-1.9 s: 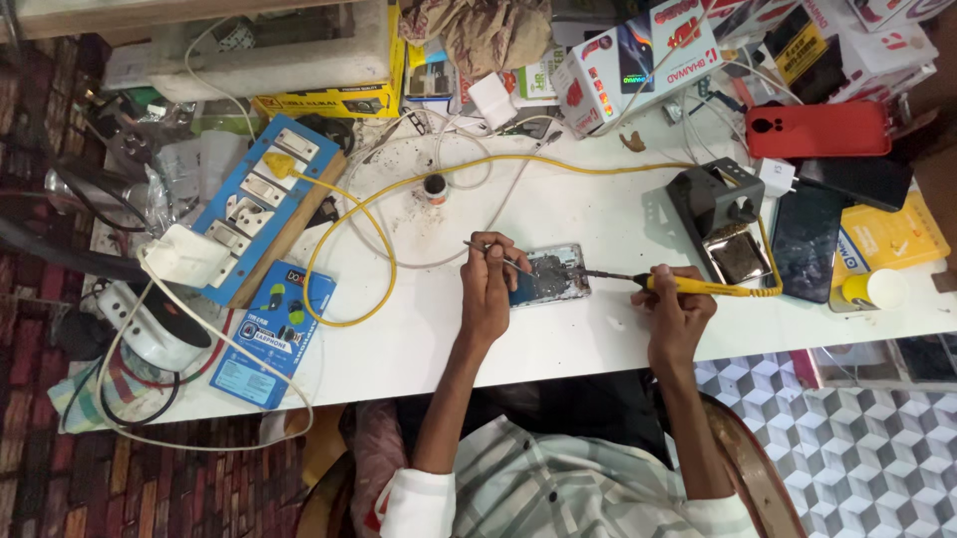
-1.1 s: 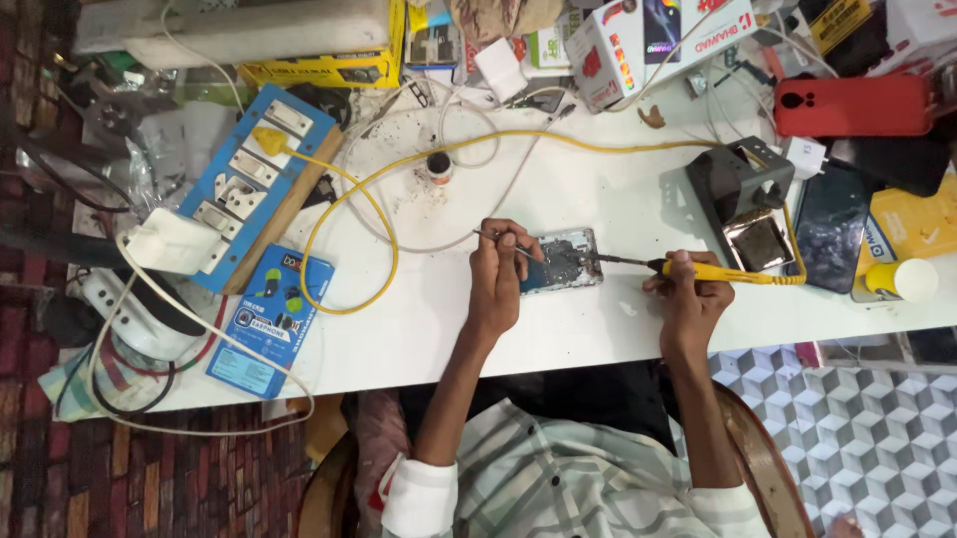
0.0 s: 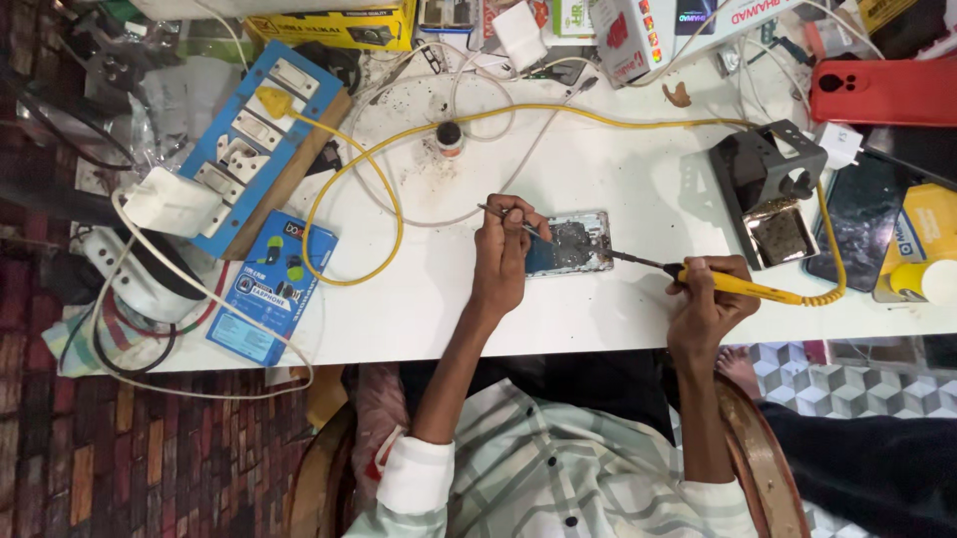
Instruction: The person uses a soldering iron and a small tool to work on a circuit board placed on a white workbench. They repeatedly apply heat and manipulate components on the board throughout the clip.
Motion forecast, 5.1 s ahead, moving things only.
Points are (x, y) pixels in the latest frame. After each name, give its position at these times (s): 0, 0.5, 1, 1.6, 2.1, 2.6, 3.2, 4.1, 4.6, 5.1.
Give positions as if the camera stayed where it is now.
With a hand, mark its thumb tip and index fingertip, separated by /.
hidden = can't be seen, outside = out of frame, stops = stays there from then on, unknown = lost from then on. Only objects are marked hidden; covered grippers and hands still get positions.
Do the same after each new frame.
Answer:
metal tweezers: (516, 223) (517, 225) (514, 224) (518, 223) (519, 224) (524, 232) (530, 229) (540, 237) stops
left hand: (516, 208)/(531, 214) (517, 209)/(532, 216) (516, 209)/(529, 216) (520, 212)/(531, 215) (520, 214)/(534, 219) (525, 220)/(543, 225) (530, 217)/(545, 225) (539, 228)/(556, 233) stops
right hand: (701, 258)/(695, 265) (707, 247)/(695, 262) (710, 242)/(695, 256) (695, 247)/(683, 255) (705, 252)/(696, 261) (730, 249)/(716, 262) (720, 244)/(697, 254) (703, 246)/(682, 251) stops

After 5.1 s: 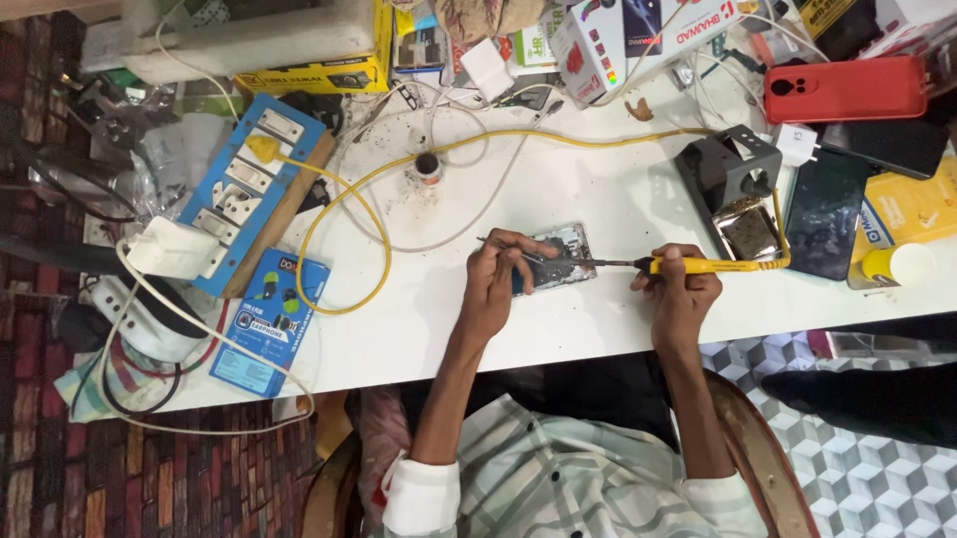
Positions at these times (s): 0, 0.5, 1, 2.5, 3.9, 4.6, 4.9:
yellow soldering iron: (676, 265) (673, 266) (683, 264) (679, 259) (698, 258) stops
metal tweezers: (516, 251) (503, 249) (502, 249) (467, 240) (482, 238) (506, 231) (513, 213)
left hand: (513, 244)/(531, 249) (505, 241)/(523, 256) (496, 242)/(517, 248) (455, 226)/(477, 228) (474, 226)/(494, 229) (495, 217)/(514, 222) (504, 197)/(523, 200)
right hand: (673, 249)/(656, 257) (668, 250)/(651, 257) (683, 245)/(665, 257) (675, 242)/(661, 248) (702, 239)/(696, 242) (695, 242)/(690, 259) (691, 241)/(687, 261)

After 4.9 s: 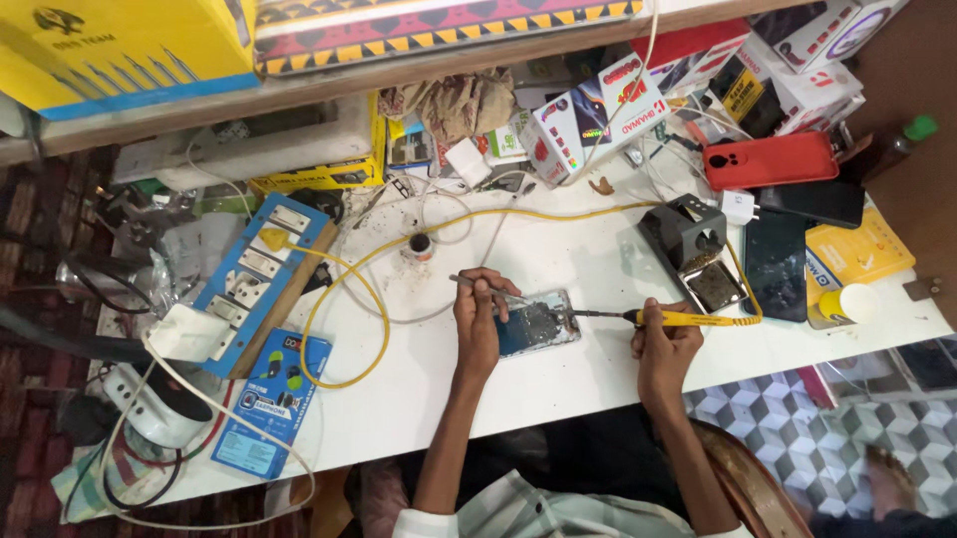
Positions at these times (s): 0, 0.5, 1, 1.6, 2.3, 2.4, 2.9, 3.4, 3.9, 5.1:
metal tweezers: (490, 290) (478, 320) (492, 315) (491, 305) (493, 318) (492, 318) (494, 325) (494, 321) stops
left hand: (481, 276)/(498, 278) (458, 307)/(474, 303) (479, 299)/(492, 302) (490, 294)/(506, 304) (500, 311)/(513, 324) (499, 312)/(513, 323) (503, 313)/(516, 327) (501, 310)/(514, 325) (496, 307)/(510, 323) (493, 306)/(511, 320)

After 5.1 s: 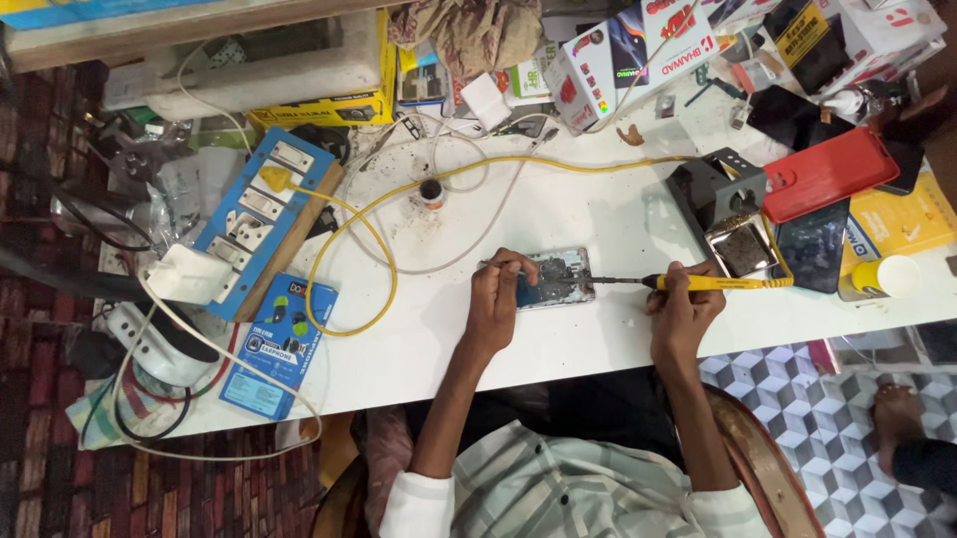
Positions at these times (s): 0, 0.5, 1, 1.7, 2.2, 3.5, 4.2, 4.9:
right hand: (678, 262)/(676, 280) (677, 264)/(677, 282) (679, 262)/(677, 282) (677, 261)/(676, 279) (673, 261)/(671, 279) (660, 270)/(661, 284) (682, 270)/(681, 287) (676, 264)/(673, 280)

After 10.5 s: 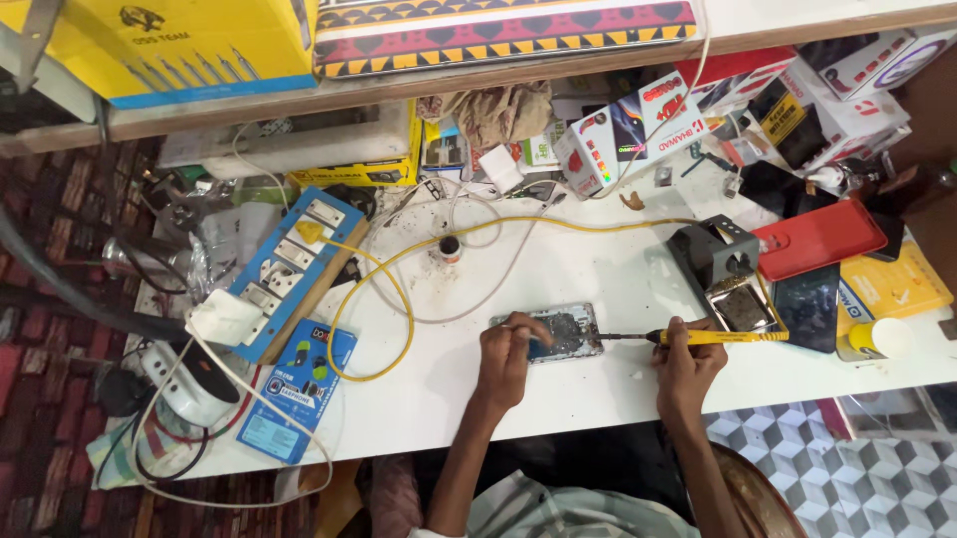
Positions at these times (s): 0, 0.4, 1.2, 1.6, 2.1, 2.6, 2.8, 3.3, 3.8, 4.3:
metal tweezers: (516, 332) (487, 316) (511, 317) (523, 317) hidden hidden hidden hidden hidden hidden
opened phone with exposed circuit board: (549, 333) (549, 335) (570, 351) stops
left hand: (526, 327)/(542, 339) (517, 325)/(496, 305) (547, 361)/(521, 342) (539, 319)/(517, 313) (585, 451)/(595, 453) (500, 442)/(515, 441) (511, 448)/(528, 449) (533, 458)/(549, 460) (543, 455)/(561, 459) (557, 433)/(576, 440)

